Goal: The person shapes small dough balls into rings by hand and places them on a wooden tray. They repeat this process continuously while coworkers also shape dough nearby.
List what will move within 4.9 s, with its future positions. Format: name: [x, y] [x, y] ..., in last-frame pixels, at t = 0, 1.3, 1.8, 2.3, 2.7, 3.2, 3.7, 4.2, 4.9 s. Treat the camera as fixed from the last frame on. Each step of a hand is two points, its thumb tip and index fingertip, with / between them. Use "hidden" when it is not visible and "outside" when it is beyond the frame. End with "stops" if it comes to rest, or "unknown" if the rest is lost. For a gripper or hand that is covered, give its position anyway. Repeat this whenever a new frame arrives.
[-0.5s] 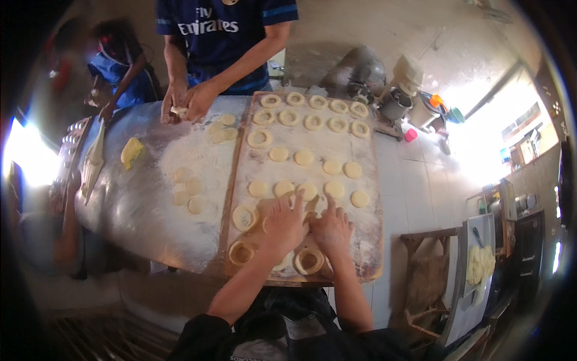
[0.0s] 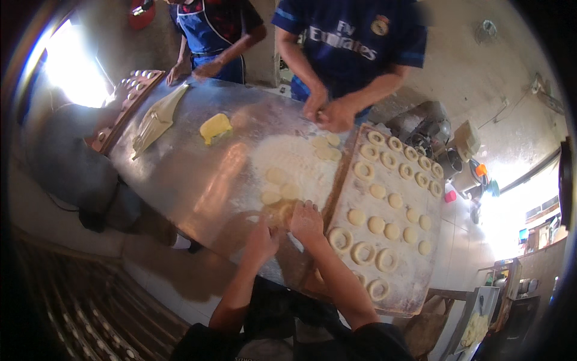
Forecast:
dough piece shaped into a ring: [286, 214] [280, 208] [379, 258] [426, 292] [413, 293] [400, 289] [399, 298] stops
dough piece shaped into a ring: [289, 191] [289, 191] [289, 191] [289, 191] [289, 191] [289, 191] [289, 191] [284, 199] [258, 206]
left hand: [275, 230]/[268, 216] [276, 215]/[287, 206] [368, 249]/[374, 242] [420, 286]/[422, 274] [416, 277]/[415, 256] [390, 294]/[407, 267] [299, 238]/[296, 222] [278, 208]/[280, 202] [250, 200]/[250, 178]
right hand: [293, 214]/[299, 209] [281, 216]/[301, 192] [387, 269]/[393, 245] [426, 298]/[430, 279] [419, 285]/[429, 279] [395, 294]/[417, 278] [315, 210]/[319, 205] [285, 206]/[295, 190] [290, 198]/[280, 184]

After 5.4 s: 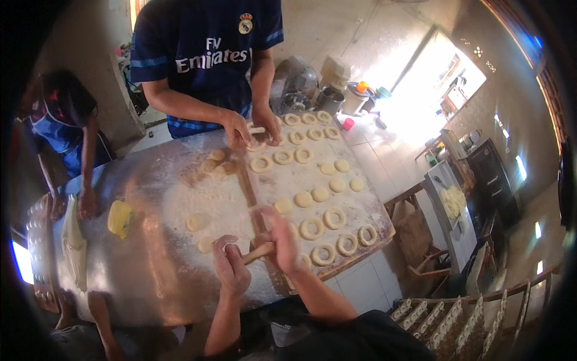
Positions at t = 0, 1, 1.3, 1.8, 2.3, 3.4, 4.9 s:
dough piece shaped into a ring: [258, 252] [387, 222] [379, 222] [385, 220] stops
dough piece shaped into a ring: [206, 245] [206, 245] [206, 245] [206, 245] [212, 241] [207, 258] [369, 192]
left hand: [229, 246]/[231, 237] [388, 203]/[380, 196] [378, 218]/[370, 199] [321, 220]/[311, 205] [223, 259]/[219, 259] [192, 258]/[192, 244] [361, 181]/[351, 178]
right hand: [254, 242]/[247, 205] [390, 208]/[394, 200] [382, 220]/[389, 205] [339, 207]/[334, 199] [211, 239]/[207, 230] [208, 242]/[209, 222] [369, 182]/[359, 174]

